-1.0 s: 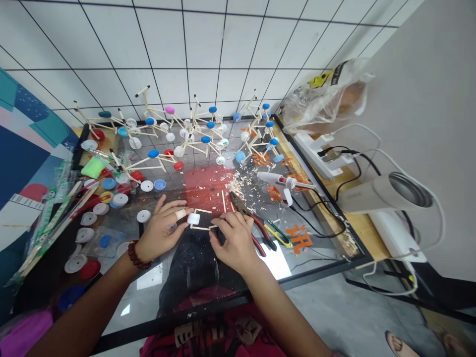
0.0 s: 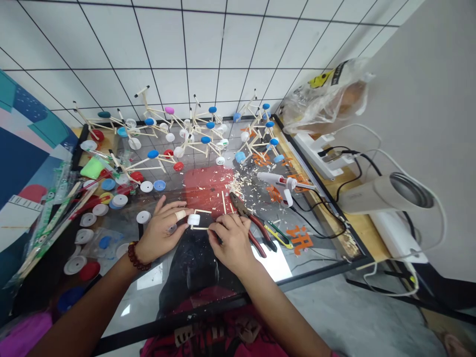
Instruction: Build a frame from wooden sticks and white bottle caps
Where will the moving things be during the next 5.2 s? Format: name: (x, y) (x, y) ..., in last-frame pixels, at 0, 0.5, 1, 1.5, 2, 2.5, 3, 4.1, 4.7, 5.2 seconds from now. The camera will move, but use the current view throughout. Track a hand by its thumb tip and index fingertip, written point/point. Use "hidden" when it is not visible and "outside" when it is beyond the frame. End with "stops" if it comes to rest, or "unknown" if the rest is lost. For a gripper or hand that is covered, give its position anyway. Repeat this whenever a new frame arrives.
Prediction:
right hand: (211, 230)/(209, 231) (223, 224)/(217, 219) (222, 225)/(219, 223) (212, 232)/(210, 228) (210, 229)/(207, 230) (212, 229)/(207, 228) (213, 228)/(207, 226) (213, 228)/(210, 226) (216, 228)/(214, 221) (213, 231)/(210, 200)

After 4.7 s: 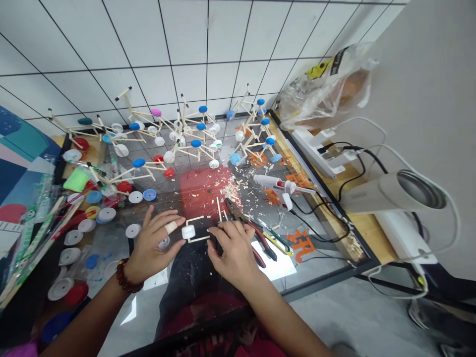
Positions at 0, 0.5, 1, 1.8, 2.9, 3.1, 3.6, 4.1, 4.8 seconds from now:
left hand: (179, 237)/(186, 222) (179, 238)/(185, 224) (179, 238)/(185, 225) (178, 237)/(186, 226) (178, 239)/(184, 234) stops
right hand: (211, 240)/(208, 232) (207, 243)/(202, 210) (205, 241)/(199, 209) (212, 236)/(202, 214) (209, 239)/(202, 231) (206, 242)/(202, 238) stops

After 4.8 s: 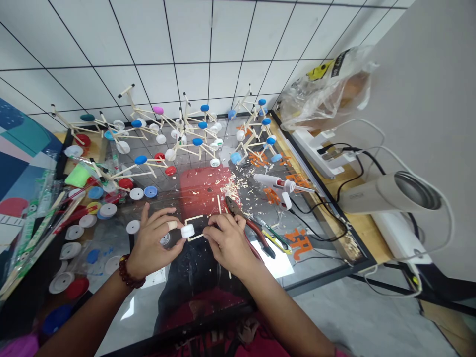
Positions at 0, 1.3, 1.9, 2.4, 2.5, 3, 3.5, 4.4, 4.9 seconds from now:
left hand: (180, 234)/(183, 231) (181, 235)/(183, 230) (179, 236)/(184, 226) (157, 225)/(152, 210) (156, 227)/(156, 225) (168, 236)/(164, 207) (165, 237)/(173, 226) (178, 236)/(184, 229) (180, 237)/(185, 229)
right hand: (209, 234)/(204, 234) (217, 235)/(210, 226) (219, 234)/(210, 226) (234, 221)/(227, 202) (233, 219)/(226, 203) (219, 225)/(205, 212) (217, 229)/(207, 223) (201, 220)/(198, 221) (210, 229)/(203, 227)

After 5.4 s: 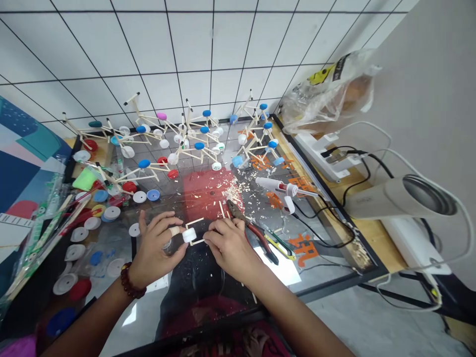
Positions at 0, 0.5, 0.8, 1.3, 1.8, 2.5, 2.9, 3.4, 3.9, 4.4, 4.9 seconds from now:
right hand: (209, 239)/(204, 241) (210, 238)/(205, 240) (211, 237)/(204, 239) (206, 239)/(203, 239) (205, 237)/(204, 240) (209, 236)/(203, 238) (212, 234)/(207, 228) (213, 234)/(210, 233) (213, 236)/(210, 234) stops

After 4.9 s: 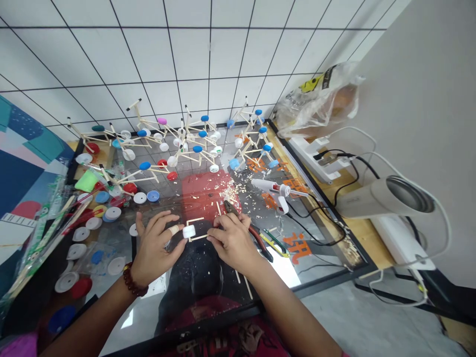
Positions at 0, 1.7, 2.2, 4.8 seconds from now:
right hand: (211, 236)/(208, 236) (233, 235)/(234, 235) (243, 269)/(245, 264) (231, 252)/(227, 253)

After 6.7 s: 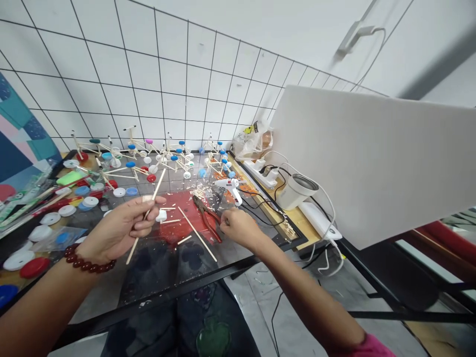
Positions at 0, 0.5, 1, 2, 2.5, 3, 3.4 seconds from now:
white bottle cap wheel with stick fork: (161, 215) (161, 215) (161, 215) (166, 223) (156, 220) stops
long wooden stick: (147, 215) hidden hidden (158, 215) (145, 213) (149, 215) (148, 216)
left hand: (158, 206)/(166, 205) (134, 199)/(142, 197) unknown
right hand: (223, 225)/(221, 226) (192, 207)/(190, 213) (218, 200)/(209, 195) (193, 209)/(187, 211) (167, 221)/(166, 218) (234, 170)/(234, 167) (183, 204)/(171, 191)

